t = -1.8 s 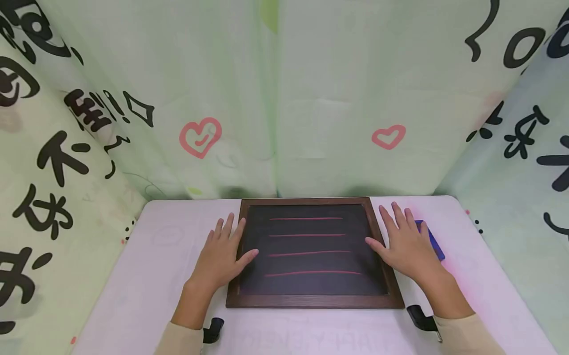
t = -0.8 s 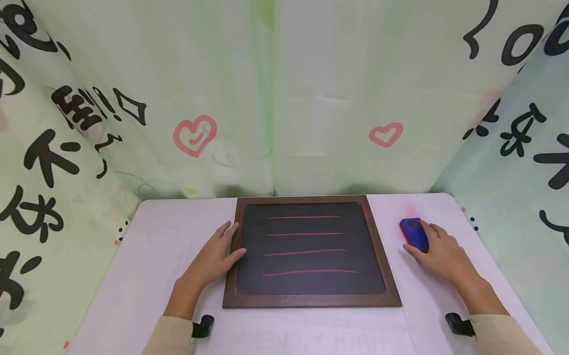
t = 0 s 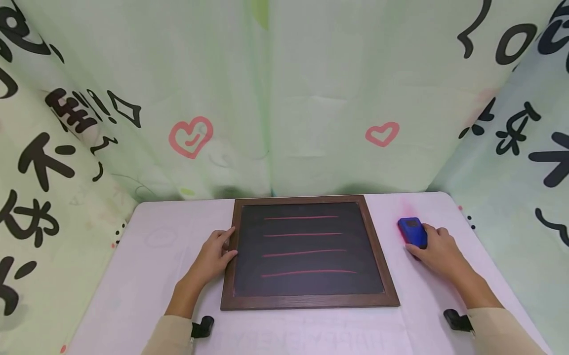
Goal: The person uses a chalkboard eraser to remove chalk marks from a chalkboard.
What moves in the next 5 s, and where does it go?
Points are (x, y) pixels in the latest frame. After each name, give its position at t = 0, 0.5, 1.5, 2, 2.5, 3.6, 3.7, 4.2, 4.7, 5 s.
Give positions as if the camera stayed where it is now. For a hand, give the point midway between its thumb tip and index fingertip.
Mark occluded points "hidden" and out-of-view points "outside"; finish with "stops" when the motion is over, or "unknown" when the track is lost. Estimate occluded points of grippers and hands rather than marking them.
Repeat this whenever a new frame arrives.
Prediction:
blue chalkboard eraser: (414, 235) (414, 235) (397, 214) (372, 210) (359, 209) (336, 211) (334, 211) (322, 211) (305, 211) (294, 211)
right hand: (421, 235) (422, 237) (403, 215) (379, 209) (366, 206) (344, 208) (342, 208) (331, 208) (313, 209) (303, 210)

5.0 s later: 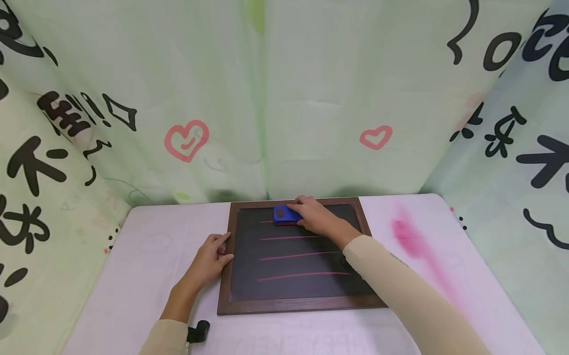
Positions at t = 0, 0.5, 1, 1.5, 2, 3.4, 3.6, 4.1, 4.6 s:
blue chalkboard eraser: (291, 214) (271, 217) (253, 219) (252, 218) (259, 218) (336, 213) (337, 212) (333, 213) (313, 213)
right hand: (299, 213) (281, 215) (264, 218) (262, 218) (270, 218) (344, 211) (345, 211) (341, 211) (321, 212)

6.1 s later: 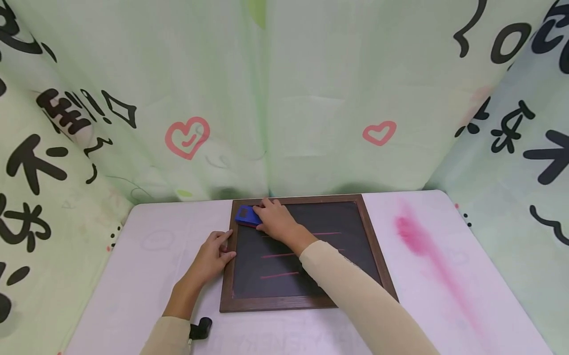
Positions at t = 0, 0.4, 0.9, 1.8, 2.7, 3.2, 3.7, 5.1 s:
blue chalkboard eraser: (252, 217) (253, 217) (266, 215) (318, 211) (338, 212) (340, 220) (342, 229) (288, 227)
right hand: (263, 216) (264, 216) (276, 214) (327, 209) (347, 211) (348, 220) (350, 229) (298, 227)

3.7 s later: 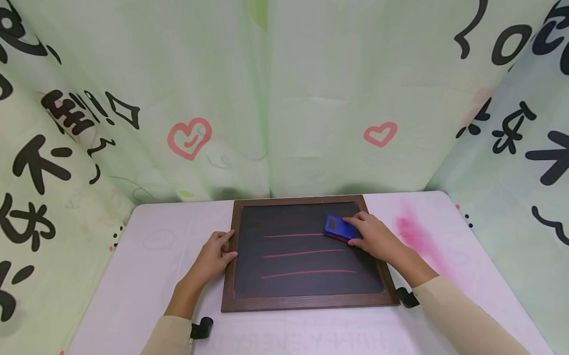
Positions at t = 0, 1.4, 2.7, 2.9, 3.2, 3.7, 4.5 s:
blue chalkboard eraser: (343, 230) (290, 228) (256, 235) (260, 236) (273, 237) (302, 233) (345, 232)
right hand: (351, 229) (299, 228) (267, 234) (271, 235) (283, 234) (311, 231) (353, 231)

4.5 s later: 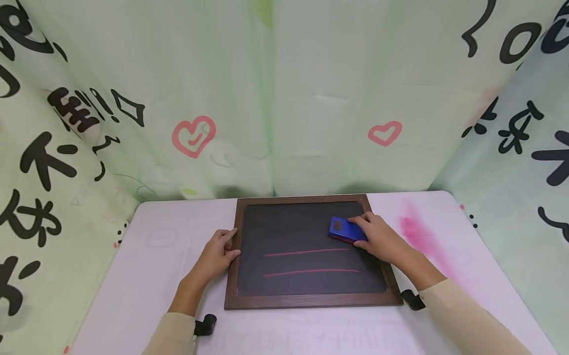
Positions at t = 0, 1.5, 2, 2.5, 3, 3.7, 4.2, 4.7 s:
blue chalkboard eraser: (348, 231) (280, 232) (256, 237) (259, 237) (276, 235) (314, 231) (339, 232) (348, 234)
right hand: (356, 230) (290, 231) (267, 237) (270, 236) (287, 233) (324, 230) (349, 232) (357, 234)

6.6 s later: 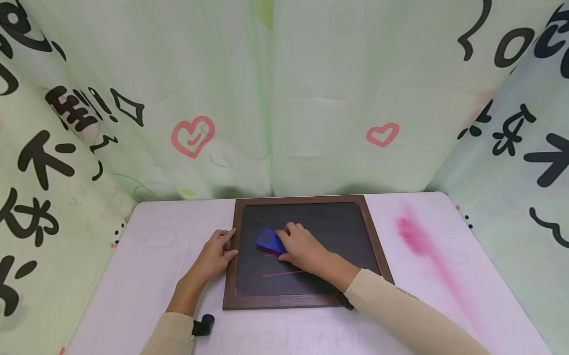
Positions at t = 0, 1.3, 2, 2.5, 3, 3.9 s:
blue chalkboard eraser: (275, 243) (269, 252) (324, 248) (347, 243) (345, 242) (290, 240)
right hand: (285, 243) (281, 251) (334, 246) (356, 243) (353, 241) (300, 240)

